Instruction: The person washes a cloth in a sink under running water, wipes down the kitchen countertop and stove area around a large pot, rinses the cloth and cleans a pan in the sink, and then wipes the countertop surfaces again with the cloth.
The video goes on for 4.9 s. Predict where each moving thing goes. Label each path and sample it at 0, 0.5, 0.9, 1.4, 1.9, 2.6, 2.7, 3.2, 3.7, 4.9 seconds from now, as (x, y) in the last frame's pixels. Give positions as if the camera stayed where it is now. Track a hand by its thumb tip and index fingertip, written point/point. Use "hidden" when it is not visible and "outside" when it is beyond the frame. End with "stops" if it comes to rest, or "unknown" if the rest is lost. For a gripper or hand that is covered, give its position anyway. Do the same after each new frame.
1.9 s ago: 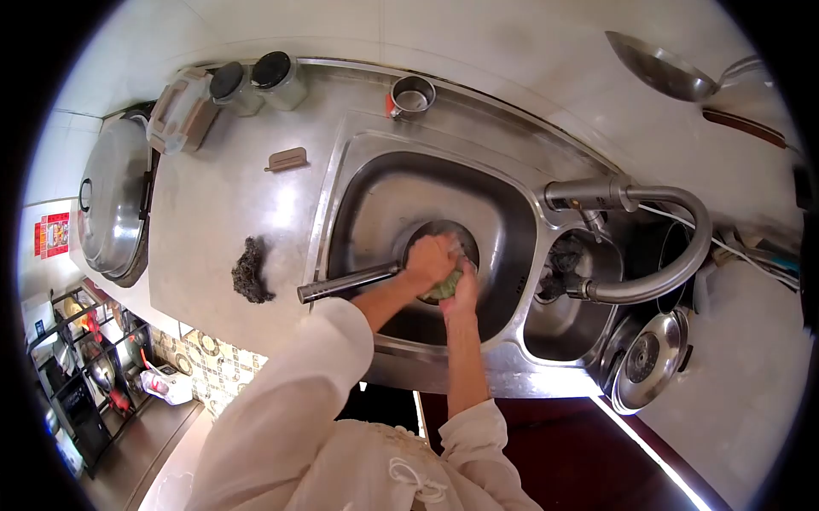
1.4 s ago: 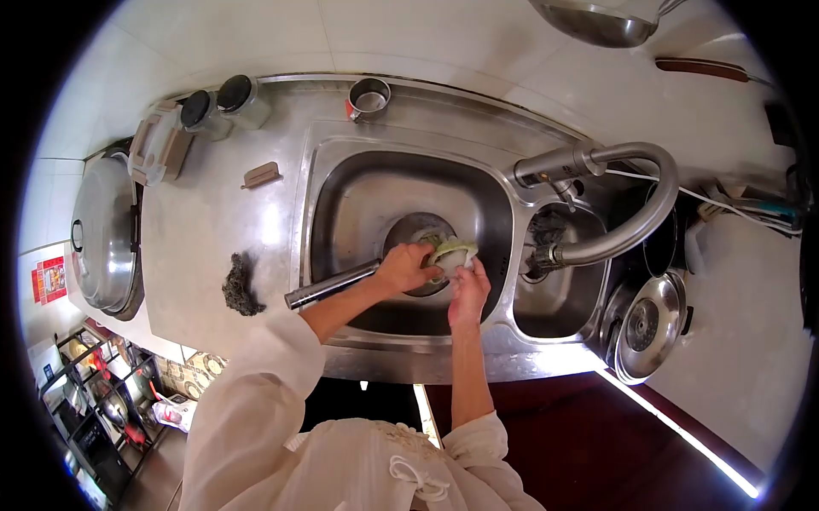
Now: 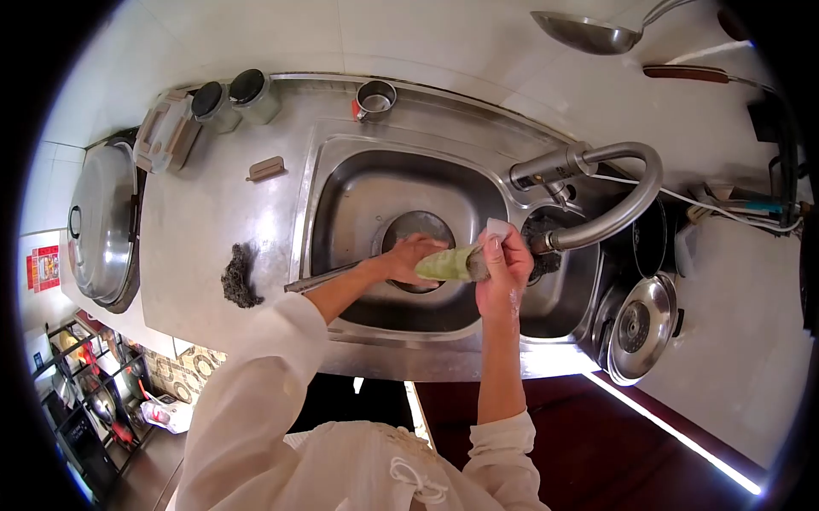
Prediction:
green and white dishcloth: (456, 263) (423, 262) (433, 259) (429, 258) (439, 251) (444, 241) (446, 251) (437, 255) (437, 270) (475, 296)
left hand: (432, 289)/(448, 251) (405, 259)/(412, 244) (445, 297)/(455, 280) (424, 232)/(411, 225) (436, 244)/(443, 238) (439, 227)/(445, 212) (442, 264)/(454, 249) (420, 219)/(429, 219) (467, 245)/(469, 239) (347, 272)/(368, 249)
right hand: (486, 237)/(480, 230) (432, 250)/(431, 253) (460, 235)/(437, 230) (442, 245)/(435, 245) (451, 244)/(437, 250) (472, 248)/(448, 232) (475, 249)/(449, 238) (464, 251)/(430, 238) (430, 247)/(428, 246) (459, 291)/(464, 292)

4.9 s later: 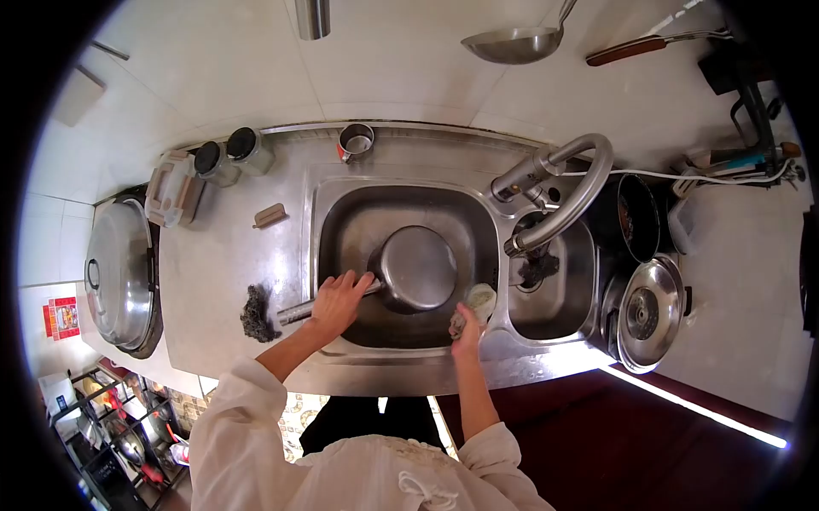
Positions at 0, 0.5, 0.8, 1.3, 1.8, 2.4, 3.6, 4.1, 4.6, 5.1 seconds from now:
green and white dishcloth: (475, 308) (479, 306) (523, 275) (558, 220) (566, 203) (564, 222) (375, 259) (365, 290) (355, 324) (254, 438)
steel saucepan with long handle: (415, 268) (413, 267) (421, 263) (421, 260) (422, 261) (433, 271) (425, 287) stops
left hand: (352, 300)/(368, 277) (373, 311)/(371, 290) (398, 311)/(396, 310) (390, 305)/(378, 287) (384, 303)/(380, 287) (390, 308)/(388, 291) (395, 247)/(397, 248) (395, 270)/(394, 261) (321, 296)/(343, 293) (217, 423)/(236, 410)
right hand: (458, 305)/(464, 306) (465, 306)/(468, 305) (507, 269)/(513, 263) (570, 213)/(555, 204) (565, 196)/(554, 194) (564, 220)/(548, 212) (357, 264)/(357, 272) (379, 277)/(382, 271) (377, 320)/(369, 305) (254, 427)/(240, 409)

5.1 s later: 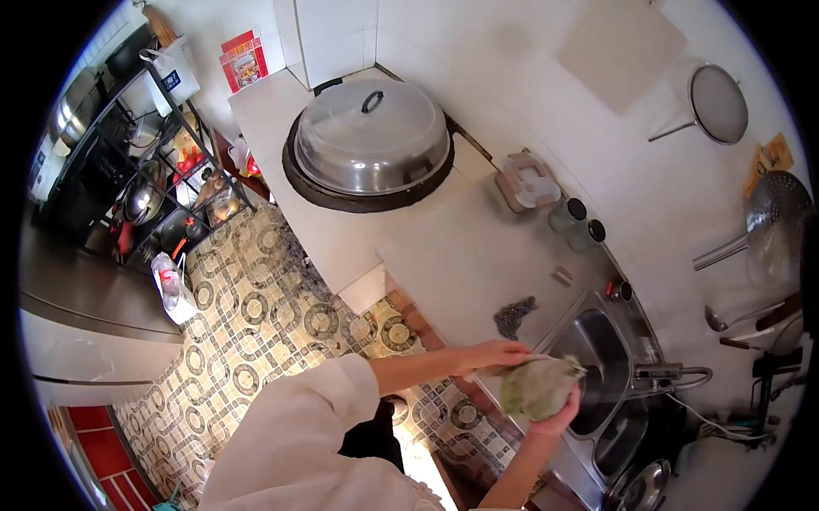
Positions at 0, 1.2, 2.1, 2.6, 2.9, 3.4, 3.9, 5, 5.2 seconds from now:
green and white dishcloth: (539, 387) (347, 229) (477, 133) (471, 152) (478, 164) (491, 168) (493, 177) (523, 141) (516, 150)
left hand: (524, 354)/(528, 359) (341, 221)/(339, 226) (483, 123)/(482, 128) (475, 150)/(465, 144) (476, 168)/(485, 160) (486, 168)/(498, 162) (495, 174)/(496, 171) (527, 134)/(530, 131) (517, 143)/(525, 140)
right hand: (576, 379)/(563, 363) (355, 248)/(349, 244) (379, 228)/(401, 226) stops

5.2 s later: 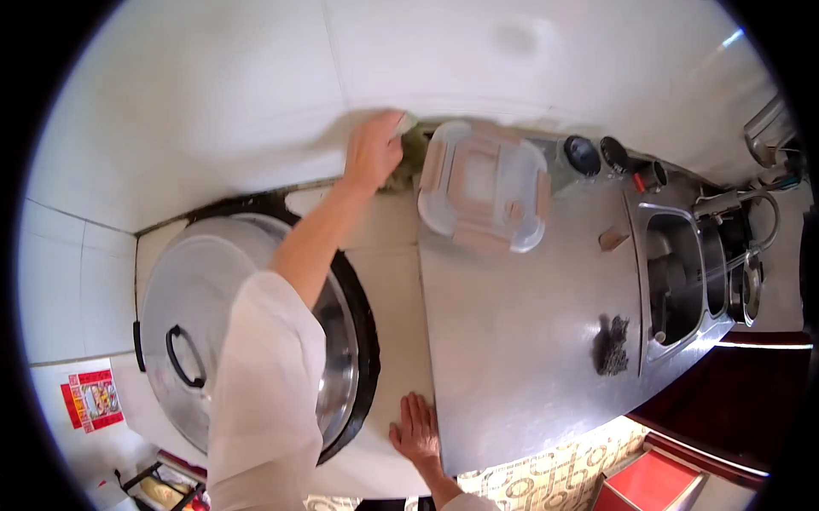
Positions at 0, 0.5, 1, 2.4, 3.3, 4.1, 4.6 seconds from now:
green and white dishcloth: (406, 151) (386, 182) (385, 166) (384, 238) (471, 499) outside outside
left hand: (395, 139)/(400, 118) (377, 174)/(379, 159) (384, 166)/(390, 144) (406, 243)/(397, 209) (484, 503)/(473, 492) outside outside
right hand: (392, 426)/(405, 400) (391, 429)/(404, 402) (391, 428)/(403, 400) (393, 425)/(406, 398) outside outside outside

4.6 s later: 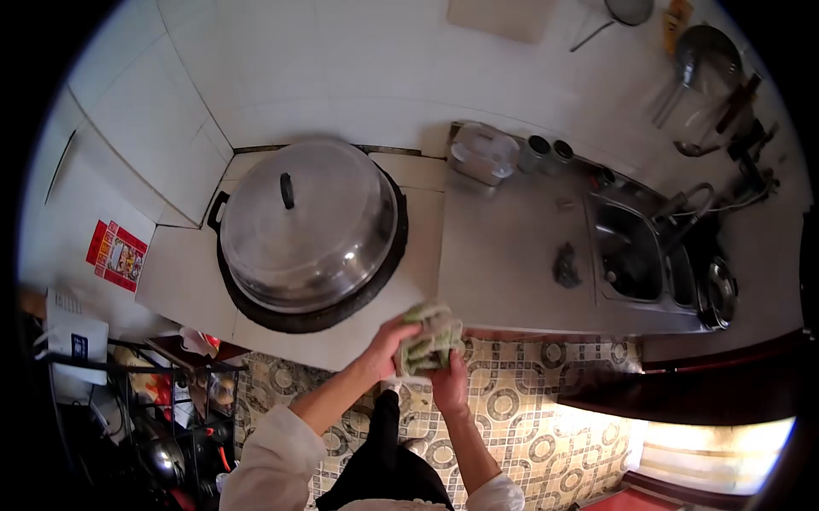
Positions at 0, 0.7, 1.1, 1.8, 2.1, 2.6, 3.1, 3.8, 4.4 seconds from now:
green and white dishcloth: (426, 342) (387, 154) (413, 161) (426, 179) (425, 218) (390, 366) (321, 449) (402, 287) (275, 411)
left hand: (422, 328)/(432, 310) (383, 137)/(377, 149) (423, 166)/(415, 158) (436, 187)/(440, 178) (434, 233)/(437, 218) (397, 385)/(400, 374) (309, 439)/(306, 436) (413, 298)/(413, 273) (274, 401)/(277, 405)
right hand: (454, 349)/(441, 336) (406, 296)/(418, 278) (403, 299)/(416, 280) (405, 298)/(418, 280) (409, 297)/(417, 279) (477, 416)/(475, 403) (549, 473)/(550, 469) (532, 464)/(534, 458) (520, 416)/(522, 409)

